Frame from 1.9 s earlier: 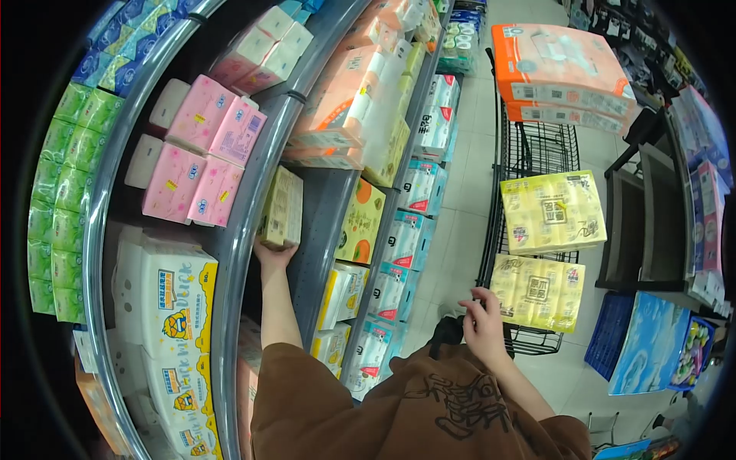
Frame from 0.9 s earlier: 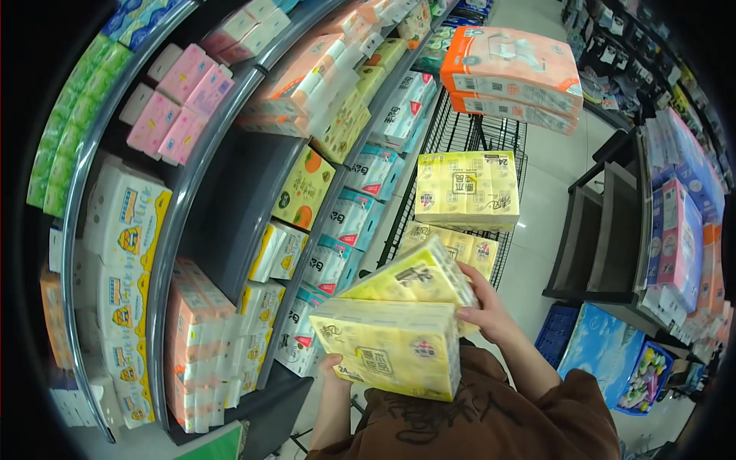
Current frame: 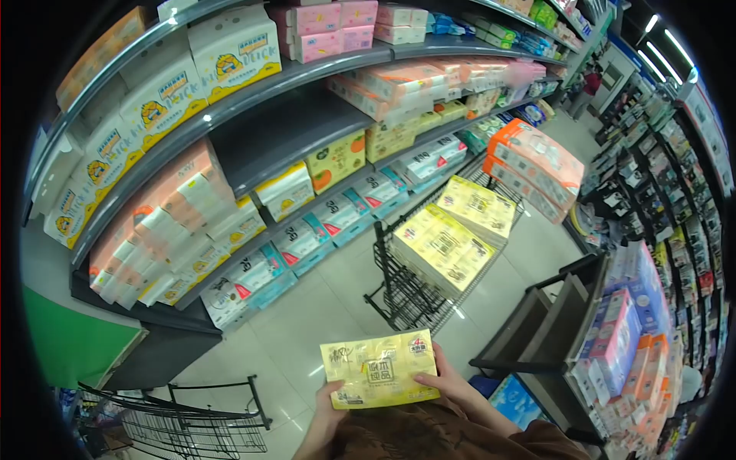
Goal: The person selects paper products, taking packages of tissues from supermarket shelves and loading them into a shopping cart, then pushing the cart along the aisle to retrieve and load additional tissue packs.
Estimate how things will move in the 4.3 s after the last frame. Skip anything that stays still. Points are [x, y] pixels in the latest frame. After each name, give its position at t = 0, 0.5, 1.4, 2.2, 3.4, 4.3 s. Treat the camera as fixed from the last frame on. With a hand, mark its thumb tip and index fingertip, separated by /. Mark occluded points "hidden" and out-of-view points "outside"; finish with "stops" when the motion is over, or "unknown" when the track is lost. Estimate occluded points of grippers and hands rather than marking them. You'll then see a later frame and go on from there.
yellow tissue pack: [379, 369] [456, 305] [431, 252] stops
yellow tissue pack: [477, 206] [477, 206] [510, 192] [501, 193] stops
large orange tissue pack: [537, 159] [537, 159] [537, 159] [544, 158] [540, 160] [411, 147]
left hand: [338, 381]/[349, 365] [402, 343]/[417, 332] [520, 292]/[510, 281] [536, 272]/[532, 265] [523, 287]/[520, 279] [378, 296]/[376, 287]
right hand: [415, 376]/[424, 340] [514, 328]/[500, 313] [522, 199]/[521, 199] [577, 193]/[575, 203] [577, 182]/[563, 182] [492, 144]/[474, 142]

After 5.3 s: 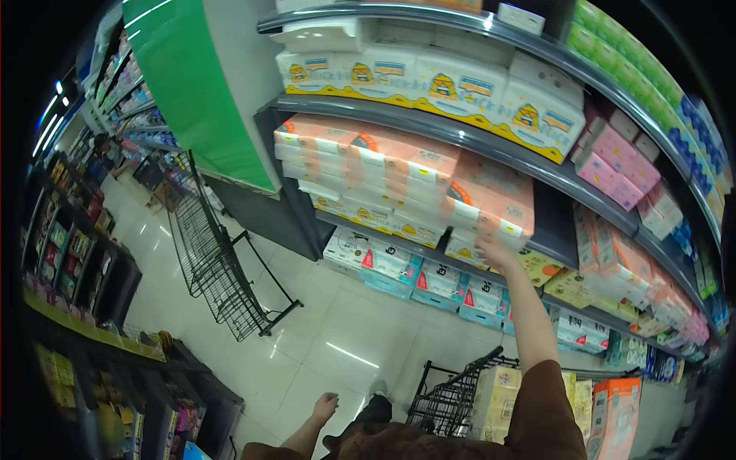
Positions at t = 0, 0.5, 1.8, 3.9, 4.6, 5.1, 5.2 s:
black wire shopping cart: [495, 402] [495, 402] [495, 402] [495, 402] [528, 402] [532, 396] [538, 393]
yellow tissue pack: [498, 402] [498, 402] [498, 402] [498, 402] [509, 408] [513, 398] [519, 393]
yellow tissue pack: [568, 397] [568, 397] [568, 397] [568, 397] [554, 409] [559, 403] [564, 400]
large orange tissue pack: [491, 201] [497, 223] stops
large orange tissue pack: [614, 419] [614, 419] [621, 430] [503, 196] stops
left hand: [336, 399]/[336, 396] [374, 414]/[373, 413] [377, 444]/[379, 438] [324, 296]/[323, 300] [488, 391]/[475, 369] [493, 388]/[499, 373] [499, 383]/[505, 370]
right hand: [475, 239]/[477, 237] [607, 407]/[609, 394] outside [379, 420]/[381, 425] [484, 454]/[489, 459] [519, 443]/[516, 437] [527, 438]/[523, 432]

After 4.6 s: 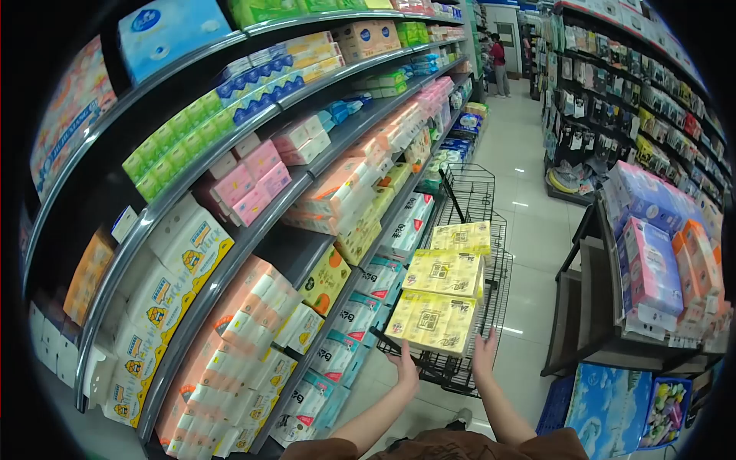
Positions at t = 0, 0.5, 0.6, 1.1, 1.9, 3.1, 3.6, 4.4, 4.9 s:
black wire shopping cart: [451, 287] [447, 282] [446, 276] [454, 248] [456, 202] [469, 156] [481, 139] [490, 119] [491, 109]
yellow tissue pack: [431, 320] [427, 313] [424, 306] [436, 263] [441, 193] [458, 143] [476, 123] [485, 103] [488, 88]
yellow tissue pack: [443, 273] [440, 266] [440, 261] [447, 227] [451, 171] [466, 131] [479, 116] [487, 98] [489, 88]
yellow tissue pack: [461, 238] [460, 236] [461, 232] [463, 204] [465, 161] [477, 128] [486, 114] [492, 98] [493, 90]
left hand: [405, 344]/[390, 351] [409, 337]/[395, 330] [406, 330]/[395, 324] [421, 285]/[413, 280] [430, 205]/[425, 203] [452, 145]/[448, 145] [471, 130]/[466, 130] [483, 106]/[479, 106] [487, 98]/[484, 98]
right hand: [479, 338]/[490, 329] [474, 303]/[472, 304] [471, 294]/[469, 297] [475, 254]/[462, 256] [473, 189]/[467, 194] [483, 141]/[475, 144] [495, 121]/[487, 124] [498, 104]/[494, 106] [494, 90]/[500, 87]

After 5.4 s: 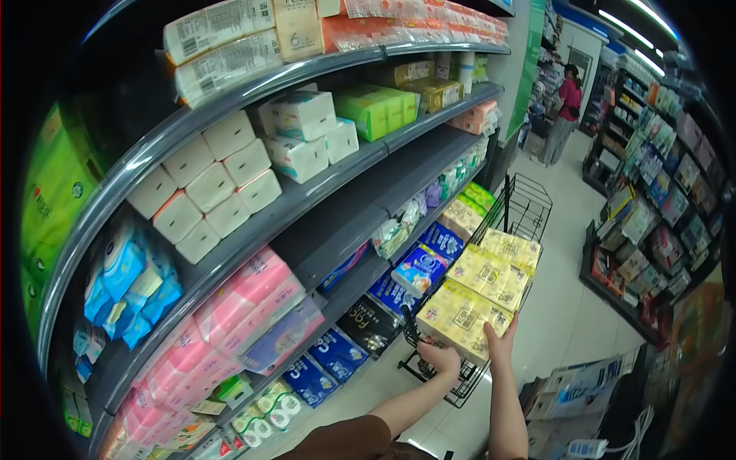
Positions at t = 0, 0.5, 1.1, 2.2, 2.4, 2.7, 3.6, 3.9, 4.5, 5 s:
black wire shopping cart: [483, 293] [498, 254] [506, 257] [513, 252] [511, 252] [510, 247] [493, 218] [505, 203] [527, 185] [530, 182]
yellow tissue pack: [463, 320] [484, 273] [479, 261] [482, 261] [482, 259] [482, 256] [474, 242] [492, 222] [521, 192] [523, 186]
yellow tissue pack: [489, 276] [507, 233] [505, 228] [508, 229] [508, 227] [508, 222] [494, 192] [506, 179] [533, 164] [533, 160]
yellow tissue pack: [512, 250] [524, 214] [529, 213] [535, 214] [535, 212] [534, 207] [507, 177] [517, 168] [541, 155] [542, 152]
left hand: [444, 342]/[433, 342] [465, 299]/[457, 300] [444, 286]/[436, 283] [441, 286]/[429, 286] [441, 284]/[428, 287] [435, 289]/[429, 285] [432, 262]/[424, 259] [457, 242]/[448, 239] [484, 212]/[476, 213] [486, 207]/[477, 209]
right hand: [488, 326]/[515, 312] [506, 281]/[527, 270] [474, 254]/[472, 239] [475, 255]/[474, 240] [475, 254]/[474, 239] [478, 252]/[477, 237] [480, 239]/[478, 225] [499, 222]/[496, 211] [522, 193]/[518, 185] [524, 187]/[520, 179]

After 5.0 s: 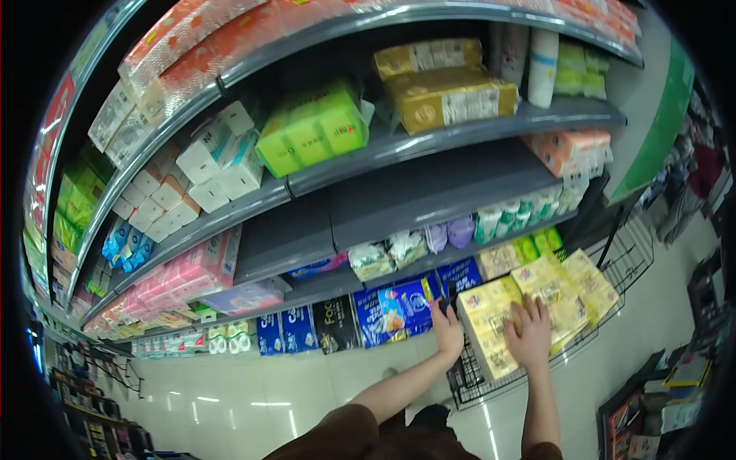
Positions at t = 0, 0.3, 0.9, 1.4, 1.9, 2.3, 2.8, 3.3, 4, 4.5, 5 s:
black wire shopping cart: [541, 316] [534, 312] [500, 322] stops
yellow tissue pack: [497, 325] [487, 322] [470, 320] stops
yellow tissue pack: [550, 296] [541, 294] [523, 290] stops
yellow tissue pack: [590, 284] [586, 281] [580, 280] stops
gold tissue pack: [451, 98] [451, 98] [442, 95] [452, 106] [350, 294] [314, 313] [295, 319] [326, 295] [303, 325] [304, 316] hidden
gold tissue pack: [428, 55] [428, 55] [428, 55] [428, 55] [428, 55] [428, 55] [428, 55] [469, 75] [452, 80] [426, 114] [295, 314]
gold tissue pack: hidden hidden hidden [385, 84] [385, 84] [385, 84] [404, 79] [395, 116] [319, 122] stops
left hand: [449, 307]/[440, 300] [454, 311]/[442, 300] [334, 361]/[336, 360] [338, 327]/[346, 325] [324, 325]/[348, 314] [298, 342]/[304, 325] [283, 340]/[287, 329] [302, 317]/[314, 303] [287, 348]/[292, 332] [286, 338]/[291, 320] [311, 331]/[328, 329]
right hand: [511, 322]/[518, 305] [502, 323]/[508, 306] [410, 111]/[416, 133] [424, 81]/[424, 94] [319, 313]/[325, 313] [390, 89]/[398, 80] [402, 82]/[412, 87] [475, 117]/[478, 125] [451, 55]/[447, 66] [446, 112]/[452, 113] [331, 327]/[338, 311]

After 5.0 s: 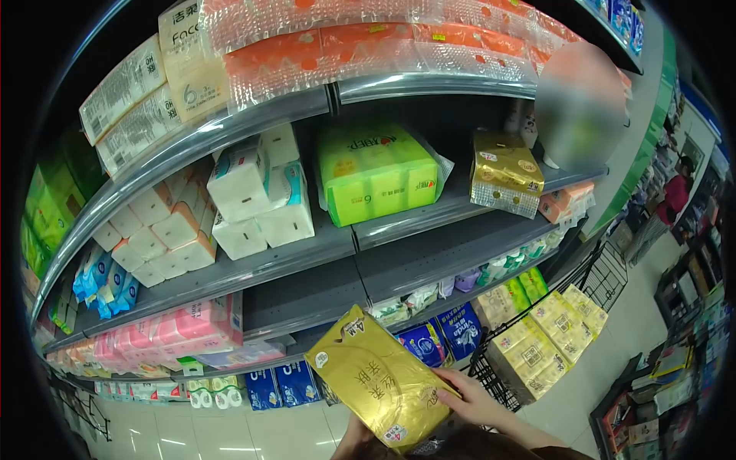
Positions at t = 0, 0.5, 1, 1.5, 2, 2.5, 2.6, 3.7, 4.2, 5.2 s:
gold tissue pack: hidden hidden hidden hidden [351, 434] outside outside hidden hidden [286, 409]
gold tissue pack: [379, 379] [344, 398] [339, 400] [348, 418] [359, 437] outside outside [348, 413] [256, 457] [267, 370]
gold tissue pack: [506, 169] [501, 173] [519, 239] [423, 392] [384, 423] outside outside [411, 395] [261, 316] [245, 303]
left hand: [367, 391]/[380, 386] [330, 419]/[345, 407] [322, 420]/[335, 410] [387, 397]/[395, 390] [356, 442]/[340, 425] outside outside [336, 431]/[335, 414] outside [284, 424]/[278, 413]
right hand: [447, 385]/[442, 369] [533, 166]/[516, 183] [569, 294]/[550, 281] [491, 429]/[487, 405] [466, 425]/[460, 413] outside outside [507, 399]/[485, 383] [298, 348]/[297, 332] [330, 390]/[335, 369]

